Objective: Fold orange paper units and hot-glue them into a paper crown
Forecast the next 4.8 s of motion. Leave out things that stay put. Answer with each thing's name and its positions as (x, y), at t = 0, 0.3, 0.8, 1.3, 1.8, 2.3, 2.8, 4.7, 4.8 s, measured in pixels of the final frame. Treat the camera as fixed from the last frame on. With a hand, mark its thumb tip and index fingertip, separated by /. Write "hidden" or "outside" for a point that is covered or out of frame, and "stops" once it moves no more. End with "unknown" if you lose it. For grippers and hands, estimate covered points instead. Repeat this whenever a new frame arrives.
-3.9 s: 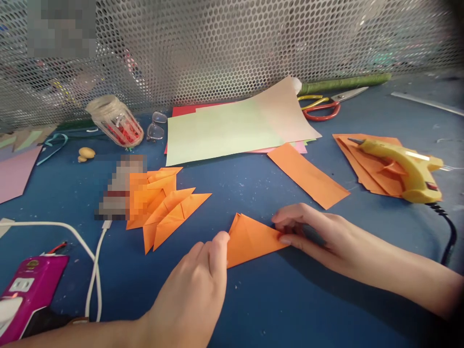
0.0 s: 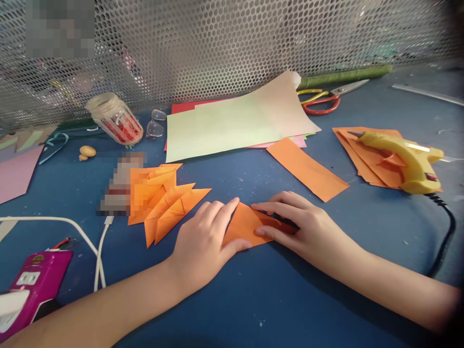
yellow hot glue gun: (407, 156) (407, 156) (407, 156) (407, 156) (407, 156) (407, 156) (407, 156) hidden (315, 209)
left hand: (244, 234)/(237, 202) (245, 239)/(236, 204) (240, 219)/(239, 211) (231, 220)/(237, 233) (231, 226)/(239, 231) (228, 223)/(234, 228) (231, 229)/(239, 232) (223, 224)/(231, 217) (223, 224)/(230, 217)
right hand: (259, 224)/(252, 211) (259, 220)/(254, 210) (263, 217)/(260, 220) (274, 218)/(258, 225) (283, 229)/(255, 229) (283, 230)/(252, 232) (282, 230)/(254, 234) unknown

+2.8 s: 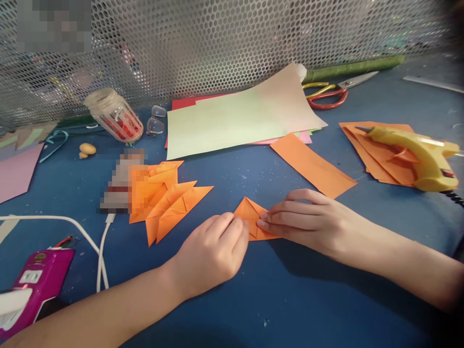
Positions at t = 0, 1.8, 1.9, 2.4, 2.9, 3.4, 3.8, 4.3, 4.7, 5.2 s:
yellow hot glue gun: (420, 151) hidden (326, 208) (297, 220) (320, 215) (338, 209) (322, 216) (303, 219) (316, 210) (320, 205)
left hand: (235, 228)/(243, 230) (226, 222)/(234, 215) stops

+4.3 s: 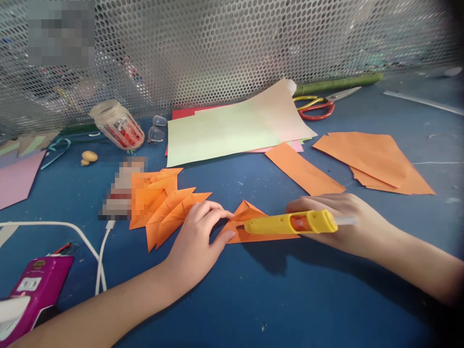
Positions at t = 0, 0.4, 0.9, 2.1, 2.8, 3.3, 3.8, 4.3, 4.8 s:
yellow hot glue gun: (294, 223) (305, 215) (309, 210) (312, 207) (303, 223) (294, 219) (302, 219) (309, 218) (322, 209)
right hand: (292, 219)/(291, 217) (302, 219)/(298, 213) (305, 213)/(298, 209) (307, 213)/(291, 204) (303, 216)/(286, 205) (301, 213)/(286, 208) (305, 214)/(291, 207) (304, 213)/(298, 213) (319, 208)/(315, 209)

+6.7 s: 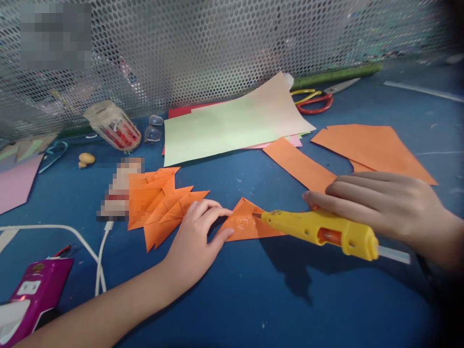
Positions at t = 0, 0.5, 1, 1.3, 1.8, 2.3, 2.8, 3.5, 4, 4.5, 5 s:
yellow hot glue gun: (326, 230) (354, 185) (378, 147) (374, 151) stops
left hand: (226, 225)/(231, 220) (225, 226)/(232, 222) (226, 224)/(235, 218) (227, 223)/(236, 224) (226, 229)/(237, 222) (230, 229)/(238, 224) (234, 228)/(241, 231) (232, 229)/(244, 224) (219, 225)/(232, 204) (221, 222)/(234, 217) (219, 223)/(236, 213)

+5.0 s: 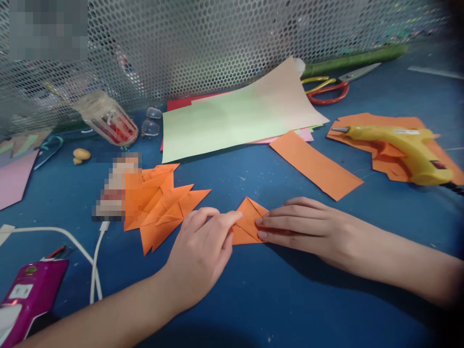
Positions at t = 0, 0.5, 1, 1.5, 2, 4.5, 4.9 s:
left hand: (221, 227)/(240, 217) (219, 226)/(233, 223) (218, 226)/(232, 222) (221, 225)/(230, 227) (221, 230)/(241, 234) unknown
right hand: (295, 240)/(256, 238) (295, 241)/(255, 239) (295, 243)/(255, 237) (293, 242)/(252, 240) (297, 229)/(267, 239) (290, 238)/(260, 240) (289, 236)/(259, 240)

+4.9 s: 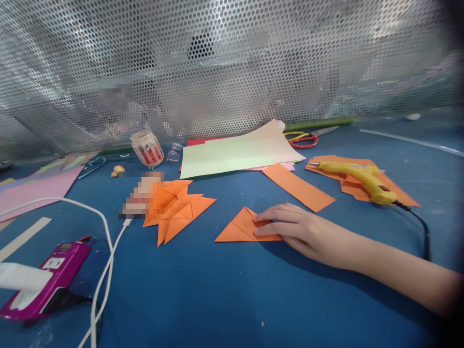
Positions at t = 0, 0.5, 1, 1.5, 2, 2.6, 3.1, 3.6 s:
folded orange paper triangle: (246, 227) (247, 227) (250, 231) (258, 220) (260, 214) (253, 234) stops
folded orange paper triangle: (186, 215) (186, 215) (186, 215) (211, 217) (222, 237) (220, 243) (220, 247) (218, 248)
right hand: (278, 229)/(256, 237) (278, 228)/(257, 236) (274, 237)/(264, 241) (276, 223)/(264, 221) (276, 216)/(260, 208) (271, 238)/(250, 233) (273, 241)/(251, 241) (270, 242)/(249, 240)

